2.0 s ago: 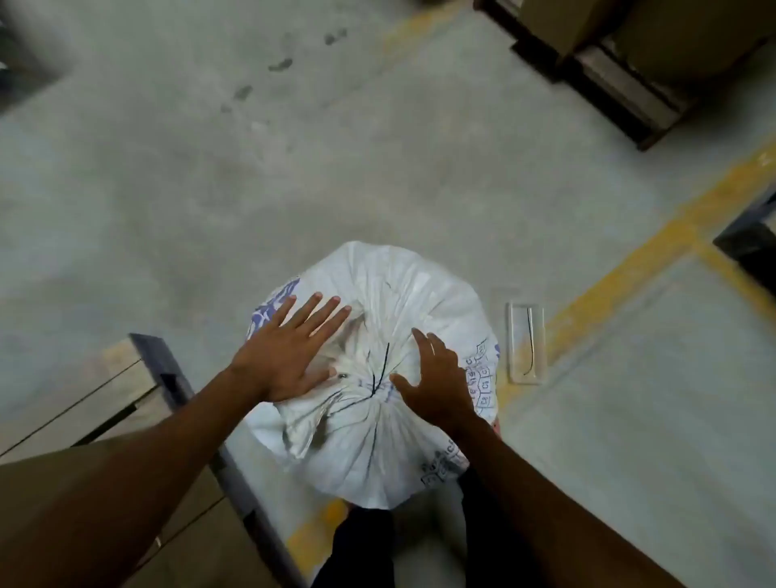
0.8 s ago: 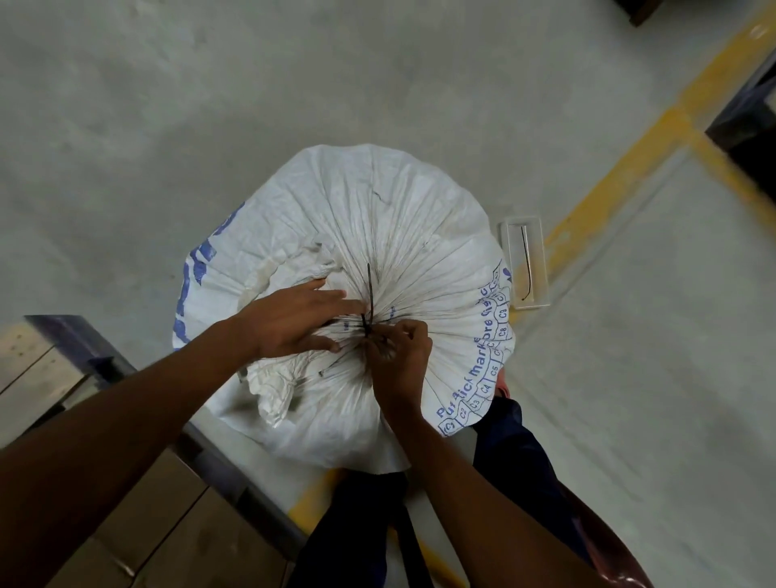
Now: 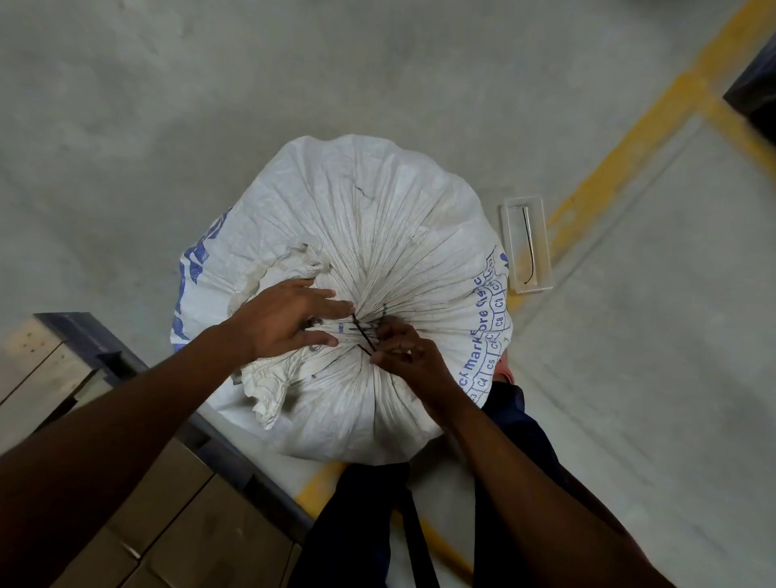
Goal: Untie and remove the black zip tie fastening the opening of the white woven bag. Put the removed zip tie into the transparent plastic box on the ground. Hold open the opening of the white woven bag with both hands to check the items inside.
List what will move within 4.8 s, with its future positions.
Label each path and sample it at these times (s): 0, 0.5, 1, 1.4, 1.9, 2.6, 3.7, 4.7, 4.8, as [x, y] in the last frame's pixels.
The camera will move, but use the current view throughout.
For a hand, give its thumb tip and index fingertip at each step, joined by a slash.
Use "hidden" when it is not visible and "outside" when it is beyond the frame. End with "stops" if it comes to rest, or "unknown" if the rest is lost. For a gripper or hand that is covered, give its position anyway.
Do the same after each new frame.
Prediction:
black zip tie: [363, 333] [381, 355] [349, 271] [339, 257] [491, 197] [571, 263] [558, 257] hidden hidden
left hand: [339, 338]/[352, 307] [357, 316]/[358, 306] [335, 261]/[335, 254] [319, 227]/[314, 225] [410, 184]/[405, 188] [555, 239]/[547, 243] [536, 245]/[541, 199] [405, 173]/[347, 35] [375, 222]/[306, 97]
right hand: [370, 364]/[373, 357] [379, 365]/[381, 361] [365, 283]/[359, 283] [370, 281]/[339, 263] [504, 204]/[488, 196] [581, 250]/[578, 249] [552, 257]/[571, 219] [438, 166]/[448, 15] [396, 220]/[390, 71]

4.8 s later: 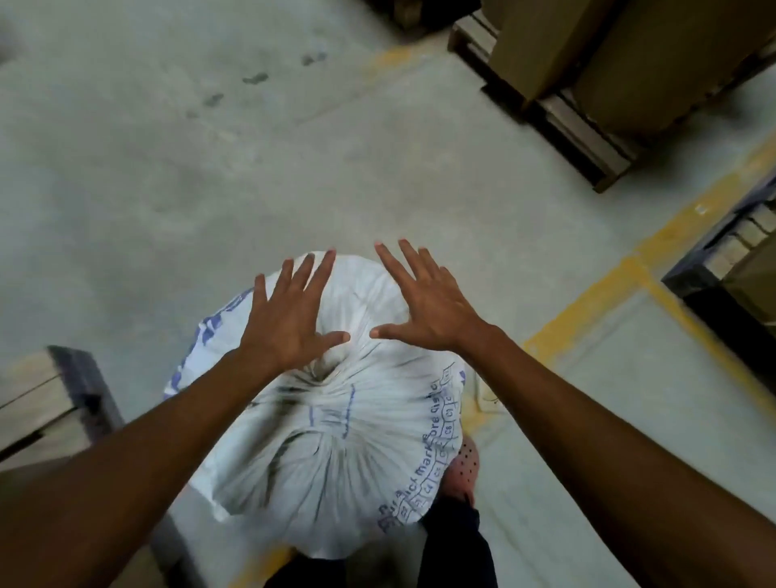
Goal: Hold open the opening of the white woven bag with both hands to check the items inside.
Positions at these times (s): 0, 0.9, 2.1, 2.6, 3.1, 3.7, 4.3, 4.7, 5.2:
white woven bag with blue print: [319, 406] [319, 406] [314, 402] [335, 398] stops
left hand: [354, 330]/[327, 246] [251, 413]/[198, 356] [234, 392]/[238, 381] [297, 416]/[297, 400] [350, 448]/[337, 429] [341, 489]/[320, 465] [330, 495]/[318, 477] [336, 511]/[310, 493] [309, 415]/[262, 367]
right hand: [367, 331]/[382, 243] [260, 406]/[242, 331] [259, 473]/[316, 470] [346, 466]/[373, 426] [382, 474]/[396, 419] [381, 490]/[382, 450] [409, 506]/[397, 443] [410, 503]/[407, 447] [379, 402]/[372, 348]

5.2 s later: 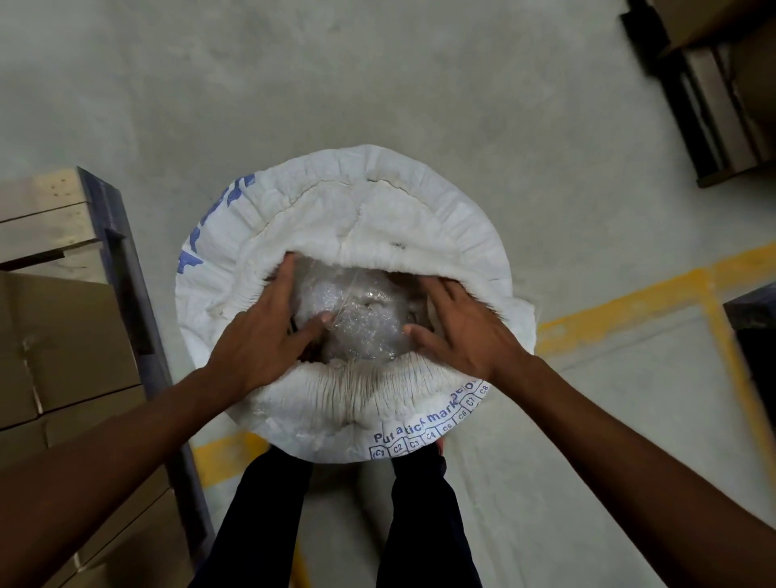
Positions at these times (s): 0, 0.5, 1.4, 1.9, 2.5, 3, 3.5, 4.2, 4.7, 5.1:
white woven bag with blue print: [352, 306] [352, 292] [350, 291] [352, 292] [344, 286] [345, 287] [350, 292] [345, 292] [349, 295] [348, 300]
left hand: [330, 314]/[291, 247] [315, 237]/[282, 213] [336, 243]/[314, 230] [331, 172]/[297, 197] [341, 226]/[306, 188] [317, 247]/[273, 249] [295, 244]/[265, 250] [313, 293]/[225, 246] [322, 318]/[253, 323] [301, 371]/[237, 343]
right hand: [406, 324]/[416, 265] [400, 256]/[412, 219] [396, 235]/[422, 230] [403, 168]/[437, 210] [374, 213]/[426, 209] [401, 254]/[448, 258] [425, 229]/[453, 254] [397, 299]/[466, 266] [418, 314]/[445, 335] [441, 332]/[443, 352]

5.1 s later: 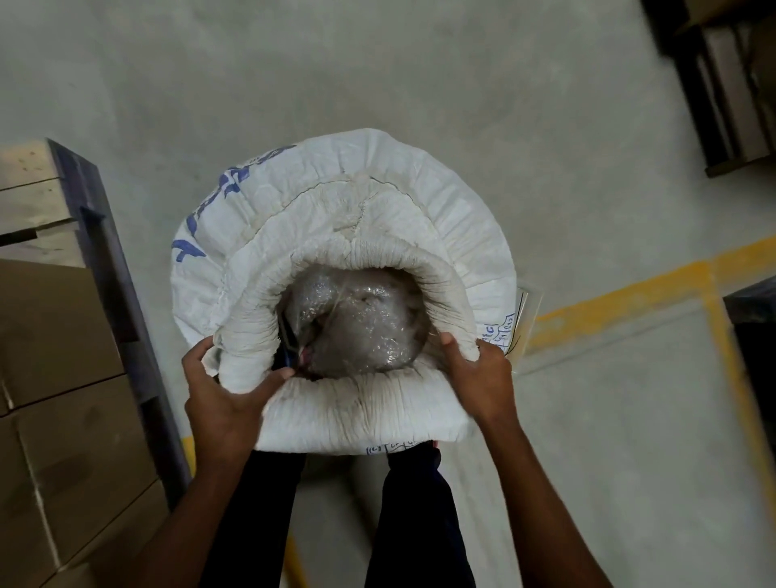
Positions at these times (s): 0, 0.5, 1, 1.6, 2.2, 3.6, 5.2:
white woven bag with blue print: [344, 295] [345, 295] [346, 293] [347, 297] [344, 298] [352, 257] [343, 289]
left hand: [292, 371]/[222, 340] [295, 358]/[234, 398] [309, 362]/[277, 376] [308, 382]/[250, 382] [329, 275]/[349, 275] [319, 135]/[320, 109] [297, 397]/[306, 387]
right hand: [444, 331]/[446, 352] [440, 340]/[483, 354] [458, 332]/[467, 341] [484, 354]/[463, 350] [400, 285]/[380, 278] [445, 109]/[443, 82] [432, 369]/[436, 392]

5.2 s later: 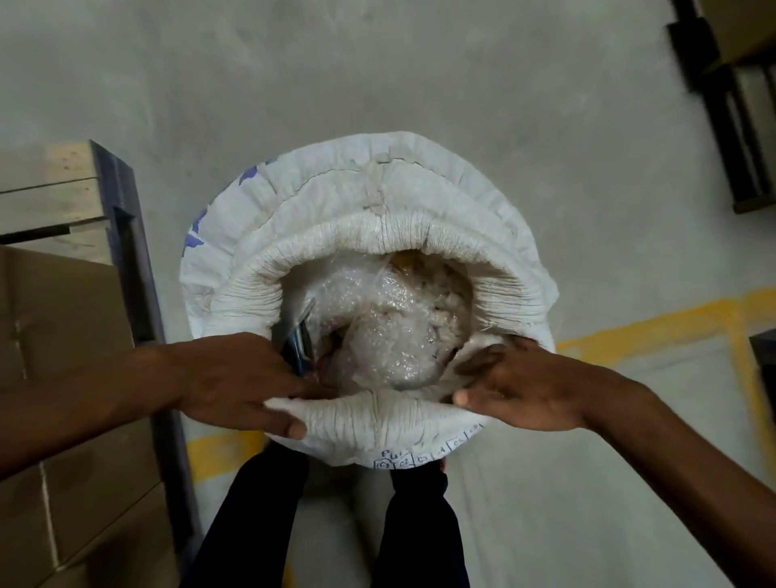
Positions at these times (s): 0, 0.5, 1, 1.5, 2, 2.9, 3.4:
white woven bag with blue print: [369, 303] [370, 325] [368, 323] [366, 307] [367, 286] [369, 251] [360, 284]
right hand: [459, 392]/[457, 415] [460, 436]/[529, 436] [444, 431]/[503, 461] [410, 271]/[399, 242] [461, 177]/[440, 138] [459, 120]/[453, 75] [395, 169]/[407, 129]

